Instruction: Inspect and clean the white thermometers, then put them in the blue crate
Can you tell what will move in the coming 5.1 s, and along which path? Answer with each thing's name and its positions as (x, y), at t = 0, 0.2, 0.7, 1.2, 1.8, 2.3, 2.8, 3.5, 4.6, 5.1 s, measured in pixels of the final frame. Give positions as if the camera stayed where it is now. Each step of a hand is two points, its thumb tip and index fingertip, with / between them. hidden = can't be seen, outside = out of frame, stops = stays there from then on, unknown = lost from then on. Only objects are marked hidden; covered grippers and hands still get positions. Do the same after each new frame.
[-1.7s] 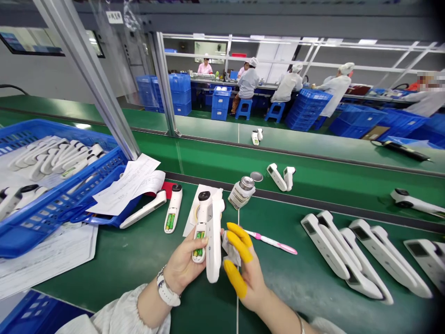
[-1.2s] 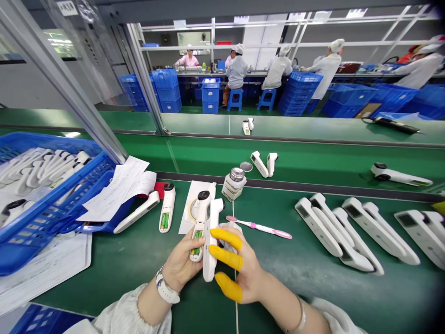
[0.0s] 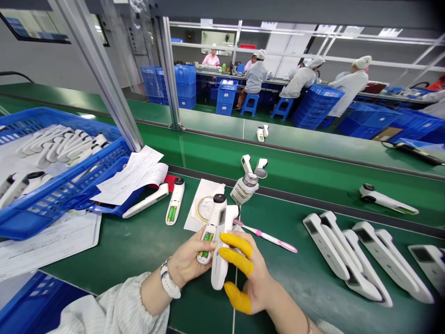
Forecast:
white thermometer with open battery compartment: (211, 230) (212, 230) (211, 231) (204, 220) (179, 214) (183, 218) (193, 222) (199, 228) (197, 222) (198, 221)
white thermometer with display: (223, 247) (223, 247) (224, 247) (219, 238) (197, 227) (201, 231) (211, 239) (210, 241) (214, 233) (214, 231)
white cleaning cloth: (237, 232) (238, 231) (237, 232) (237, 241) stops
pair of white thermometers: (254, 167) (254, 167) (254, 167) (254, 167) (215, 157) (198, 156) (300, 202) (287, 218) stops
white thermometer with black sensor: (387, 200) (387, 200) (387, 200) (387, 200) (387, 200) (387, 200) (387, 200) (387, 200) (275, 171) (269, 173)
left hand: (222, 244)/(226, 218) (222, 244)/(226, 221) (222, 244)/(226, 219) (215, 238)/(203, 204) (185, 225)/(182, 201) (193, 234)/(188, 203) (203, 237)/(197, 210) (208, 243)/(218, 220) (201, 238)/(197, 213) unknown
right hand: (229, 282)/(222, 253) (228, 278)/(223, 252) (230, 279)/(224, 253) (261, 242)/(263, 221) (209, 163)/(215, 157) (202, 162)/(204, 163) (298, 215)/(303, 224) (216, 284)/(193, 266) (284, 181)/(286, 171) (277, 181)/(279, 178)

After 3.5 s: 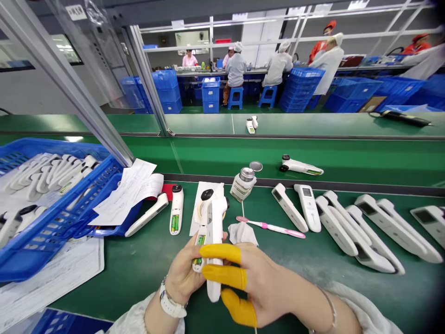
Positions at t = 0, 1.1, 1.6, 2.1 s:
white thermometer with display: (215, 246) (218, 236) (219, 234) (219, 232)
white thermometer with black sensor: (301, 166) (273, 164) (266, 166) (250, 164)
left hand: (213, 248)/(220, 222) (205, 244)/(199, 218) unknown
right hand: (227, 290)/(200, 276) (280, 170)/(280, 160) (274, 170)/(275, 167) (258, 171)/(260, 168)

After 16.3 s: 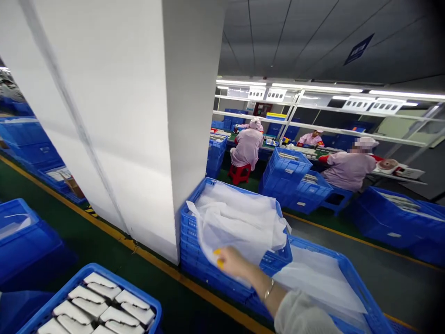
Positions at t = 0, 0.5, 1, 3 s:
translucent white foam sheet: (233, 232) (211, 258) (143, 319) outside
blue crate of packed thermometers: (97, 306) (97, 306) (97, 306) outside
right hand: (216, 251)/(217, 251) (207, 324)/(202, 331) outside unknown

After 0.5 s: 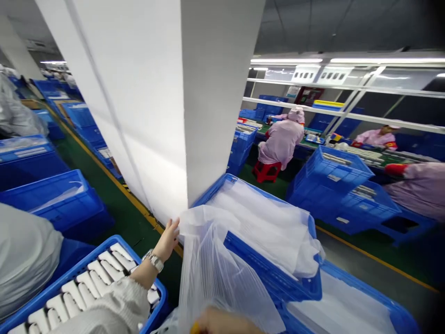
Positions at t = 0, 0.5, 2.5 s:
translucent white foam sheet: (216, 274) (142, 311) outside
blue crate of packed thermometers: (87, 292) (87, 292) outside

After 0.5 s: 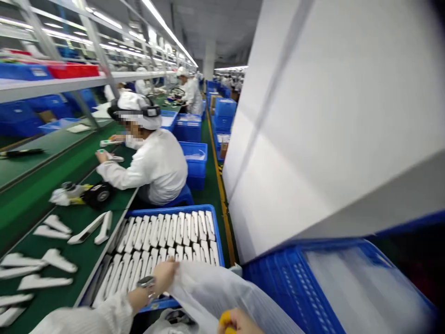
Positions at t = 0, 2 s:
translucent white foam sheet: (226, 299) (163, 257)
left hand: (185, 271)/(184, 264) (131, 251)/(135, 242)

